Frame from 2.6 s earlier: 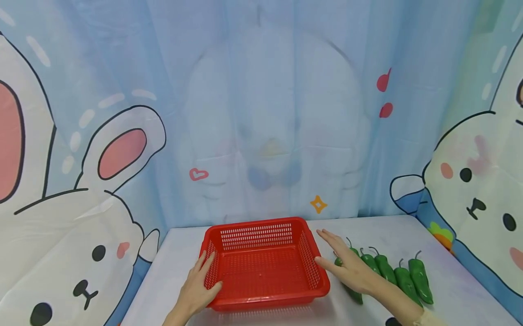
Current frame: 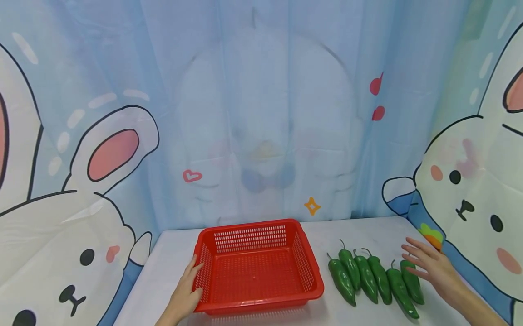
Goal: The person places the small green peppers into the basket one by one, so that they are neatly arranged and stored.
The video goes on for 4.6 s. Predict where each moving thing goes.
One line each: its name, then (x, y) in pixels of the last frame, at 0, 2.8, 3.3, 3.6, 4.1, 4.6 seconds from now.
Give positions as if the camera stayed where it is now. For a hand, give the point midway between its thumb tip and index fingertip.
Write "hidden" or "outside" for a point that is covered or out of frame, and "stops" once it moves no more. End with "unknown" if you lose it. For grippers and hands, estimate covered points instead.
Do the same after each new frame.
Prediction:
small green pepper: (412, 282) hidden (415, 279) (415, 277) (411, 270) (399, 262)

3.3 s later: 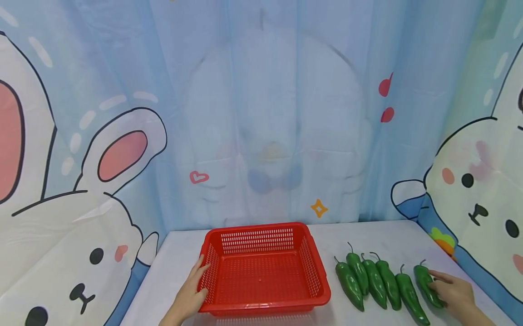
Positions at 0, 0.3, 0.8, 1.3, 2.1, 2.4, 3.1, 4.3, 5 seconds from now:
small green pepper: (426, 285) (426, 283) (422, 275) (408, 266) (371, 254) (369, 254) (355, 251) (319, 248) (289, 253)
right hand: (442, 279) (443, 278) (437, 269) (424, 257) (388, 245) (386, 245) (371, 241) (336, 239) (307, 242)

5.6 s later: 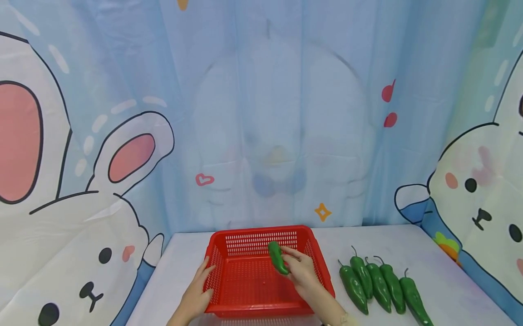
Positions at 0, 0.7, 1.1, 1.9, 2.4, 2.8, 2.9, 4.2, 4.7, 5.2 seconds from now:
small green pepper: (277, 258) (257, 263) (248, 266) (233, 276) (227, 276) (224, 276) (224, 277) (223, 284) stops
right hand: (295, 247) (276, 254) (267, 256) (252, 266) (246, 267) (244, 268) unknown

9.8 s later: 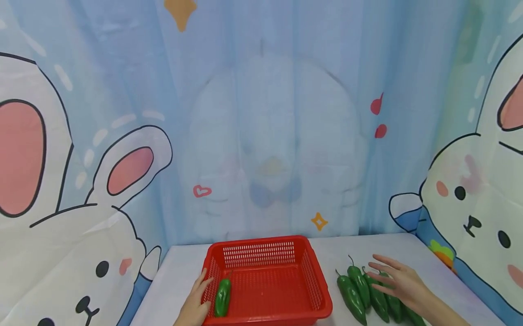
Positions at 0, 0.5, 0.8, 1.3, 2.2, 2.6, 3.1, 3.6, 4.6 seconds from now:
small green pepper: (414, 316) (414, 316) (414, 316) (414, 316) (414, 316) (414, 316) (414, 316) (407, 301) (407, 300)
right hand: (385, 256) (403, 262) (410, 264) (416, 273) unknown

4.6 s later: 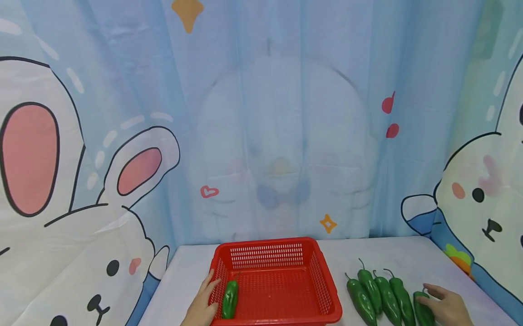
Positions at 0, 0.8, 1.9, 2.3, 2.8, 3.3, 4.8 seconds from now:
small green pepper: (423, 310) (426, 309) (404, 287) (396, 279) (375, 271) (350, 266) (301, 262)

